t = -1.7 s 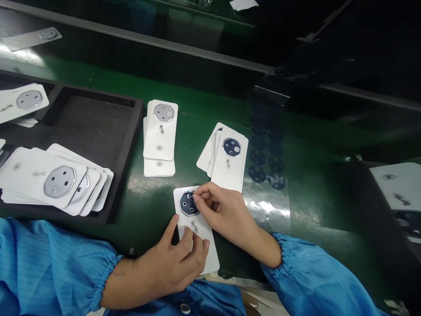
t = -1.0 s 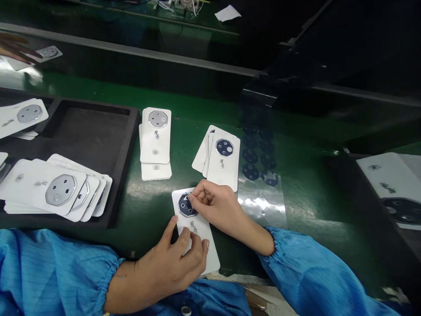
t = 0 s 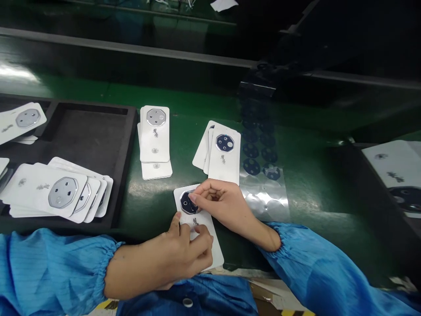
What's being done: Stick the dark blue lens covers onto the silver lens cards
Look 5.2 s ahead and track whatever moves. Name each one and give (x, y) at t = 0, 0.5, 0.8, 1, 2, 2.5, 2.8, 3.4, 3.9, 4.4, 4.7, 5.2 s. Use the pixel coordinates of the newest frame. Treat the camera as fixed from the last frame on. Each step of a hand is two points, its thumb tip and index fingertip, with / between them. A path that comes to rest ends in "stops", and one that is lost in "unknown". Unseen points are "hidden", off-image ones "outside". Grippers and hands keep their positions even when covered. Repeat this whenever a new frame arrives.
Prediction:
left hand: (183, 267)/(210, 240) (185, 269)/(211, 239) (192, 286)/(196, 223) (191, 289)/(199, 223) (187, 280)/(196, 223) (190, 283)/(199, 221) (193, 263)/(187, 215) (191, 255)/(187, 217) stops
right hand: (189, 194)/(193, 200) (189, 193)/(193, 200) (196, 189)/(200, 194) (200, 185)/(201, 190) (205, 201)/(199, 206) (196, 196)/(201, 200) stops

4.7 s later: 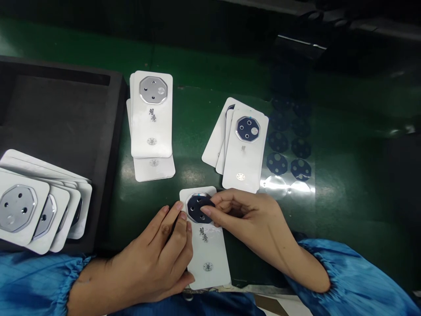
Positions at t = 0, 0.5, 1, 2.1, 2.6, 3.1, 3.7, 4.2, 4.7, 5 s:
white lens card: (205, 236) (204, 236) (201, 234) (199, 227) (199, 229) (251, 164) (253, 135) stops
dark blue lens cover: (201, 208) (201, 207) (201, 207) (197, 203) (197, 204) (279, 124) (257, 106) stops
white lens card: (153, 114) (153, 114) (153, 114) (153, 114) (153, 114) (153, 114) (139, 121) (139, 123) (225, 289) (232, 296)
clear film strip of blue lens covers: (289, 141) (289, 141) (289, 141) (289, 141) (289, 141) (289, 141) (289, 141) (301, 100) (303, 124) (297, 123)
left hand: (195, 273)/(191, 227) (195, 270)/(191, 230) (189, 268)/(189, 234) (193, 263)/(197, 216) (191, 260)/(193, 229) (182, 295)/(190, 291) (165, 136)/(146, 114) (154, 146)/(140, 118) (211, 300)/(209, 273) (217, 311)/(212, 269)
right hand: (205, 206)/(210, 209) (205, 205)/(208, 209) (204, 203)/(218, 208) (201, 187)/(204, 189) (190, 227)/(206, 190) (260, 147)/(285, 102) (352, 154)/(329, 139) (272, 170)/(275, 148) (345, 216)/(318, 195) (302, 250)/(302, 221)

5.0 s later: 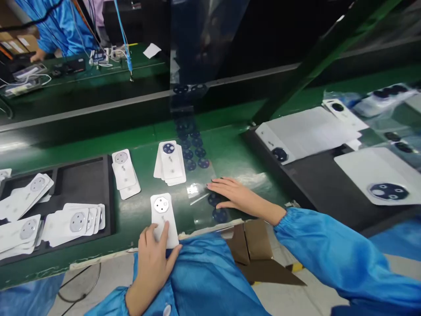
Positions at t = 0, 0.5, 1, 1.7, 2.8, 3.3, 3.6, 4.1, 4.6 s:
white lens card: (164, 220) (163, 218) (162, 216) (162, 216) (165, 216) (165, 213) stops
dark blue lens cover: (214, 199) (215, 199) (219, 202) (186, 218) (160, 201) (164, 200) stops
left hand: (175, 242)/(168, 223) (185, 240)/(173, 224) (205, 242)/(205, 216) (186, 215)/(182, 219) (176, 238)/(177, 229) (170, 236)/(183, 225) (171, 231)/(179, 225) stops
right hand: (214, 204)/(206, 189) (221, 201)/(216, 204) (220, 213)/(218, 215) (185, 219)/(191, 205) (161, 198)/(154, 178) (168, 198)/(159, 174) stops

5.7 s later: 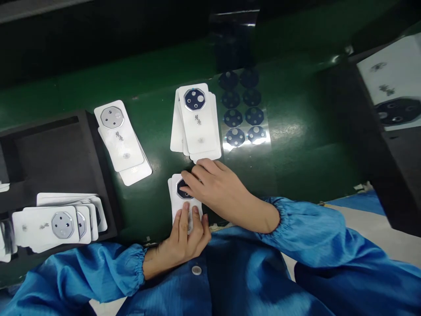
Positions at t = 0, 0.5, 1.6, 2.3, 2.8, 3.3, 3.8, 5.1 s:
white lens card: (187, 204) (187, 205) (197, 115) stops
dark blue lens cover: (186, 189) (186, 189) (196, 95) stops
white lens card: hidden hidden (183, 199) (184, 201) (184, 202) (184, 203) (187, 209) (187, 212)
dark blue lens cover: hidden hidden (277, 220) (277, 209) (272, 211) (267, 231) (240, 224) (224, 218)
left hand: (199, 225)/(206, 216) (199, 225)/(206, 217) (197, 227)/(206, 212) (199, 232)/(206, 211) (199, 233)/(206, 212) (199, 231)/(207, 211) (213, 251)/(206, 218) (201, 233)/(189, 201)
right hand: (187, 182)/(185, 176) (187, 187)/(190, 177) (266, 201)/(263, 178) (266, 211)/(260, 200) (262, 221)/(254, 211) (260, 245)/(266, 236) (267, 220)/(242, 218) (244, 209)/(247, 208)

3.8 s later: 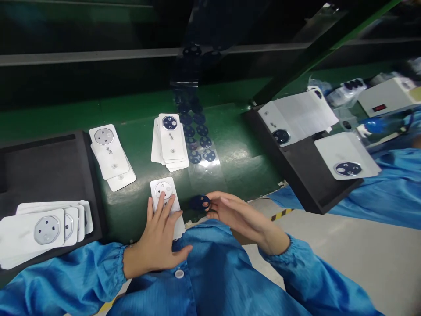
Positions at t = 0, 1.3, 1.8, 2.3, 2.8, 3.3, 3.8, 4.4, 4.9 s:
dark blue lens cover: (200, 203) (187, 191) (165, 192) stops
left hand: (189, 240)/(182, 212) (178, 223)/(167, 194) (178, 227)/(183, 216) stops
right hand: (217, 199)/(204, 202) (198, 187)/(200, 187) (164, 188)/(161, 181) (167, 188)/(164, 183) stops

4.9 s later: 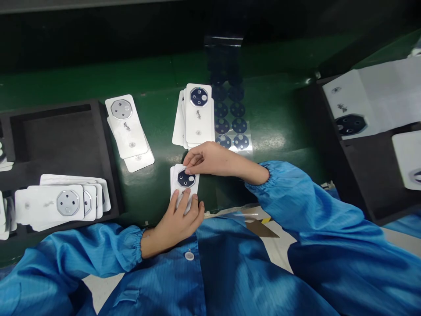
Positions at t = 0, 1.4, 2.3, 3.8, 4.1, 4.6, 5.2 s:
white lens card: (186, 193) (186, 190) (186, 190) (201, 113) stops
dark blue lens cover: (186, 178) (188, 176) (188, 174) (199, 93) stops
clear film strip of blue lens covers: (230, 111) (230, 111) (230, 111) (262, 115) (262, 122) (250, 126) (239, 122)
left hand: (194, 213)/(201, 205) (195, 214)/(202, 204) (195, 212)/(201, 203) (199, 222)/(206, 202) (212, 226)/(222, 207) (217, 220)/(222, 202) (225, 215)/(223, 199)
right hand: (187, 173)/(185, 168) (183, 177)/(187, 162) (182, 171)/(190, 166) (242, 163)/(250, 143) (236, 178)/(237, 158) (223, 191)/(219, 176) (227, 188)/(223, 185)

